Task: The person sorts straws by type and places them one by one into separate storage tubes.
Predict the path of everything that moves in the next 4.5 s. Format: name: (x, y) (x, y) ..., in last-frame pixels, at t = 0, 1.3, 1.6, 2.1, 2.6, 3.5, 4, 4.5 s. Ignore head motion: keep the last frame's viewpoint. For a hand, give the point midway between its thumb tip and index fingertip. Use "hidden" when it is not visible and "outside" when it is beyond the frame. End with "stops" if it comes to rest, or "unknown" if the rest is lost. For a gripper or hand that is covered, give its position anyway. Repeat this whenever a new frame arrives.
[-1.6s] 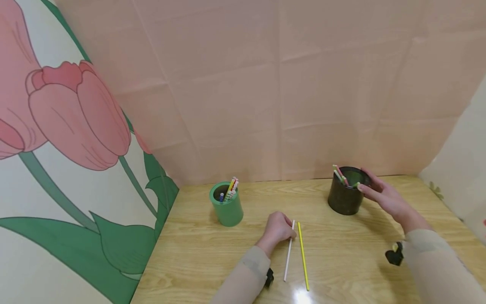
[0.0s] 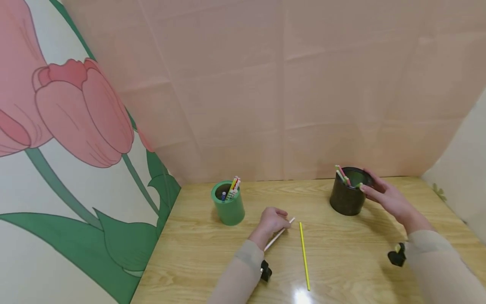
white straw: (278, 236) (288, 218) (292, 210) (300, 199) (302, 188) (314, 169) (322, 167) (327, 168)
left hand: (298, 223) (298, 199) (300, 191) (304, 185) (304, 176) (315, 161) (323, 157) (329, 158)

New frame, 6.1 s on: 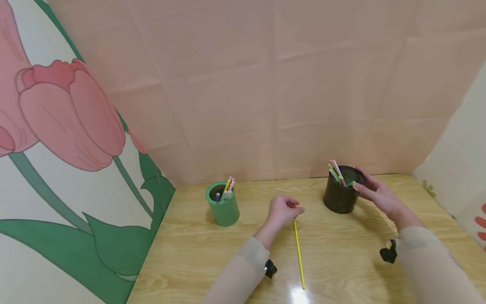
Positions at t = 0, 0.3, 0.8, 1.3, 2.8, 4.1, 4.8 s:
yellow straw: (299, 254) (299, 254) (300, 255) (294, 254) (292, 219) (316, 164) (327, 167)
left hand: (311, 208) (307, 228) (308, 236) (306, 237) (303, 203) (316, 156) (328, 160)

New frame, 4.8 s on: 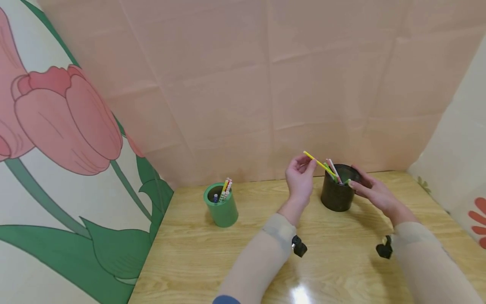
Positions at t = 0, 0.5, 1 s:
yellow straw: (322, 165) (325, 167) (331, 173)

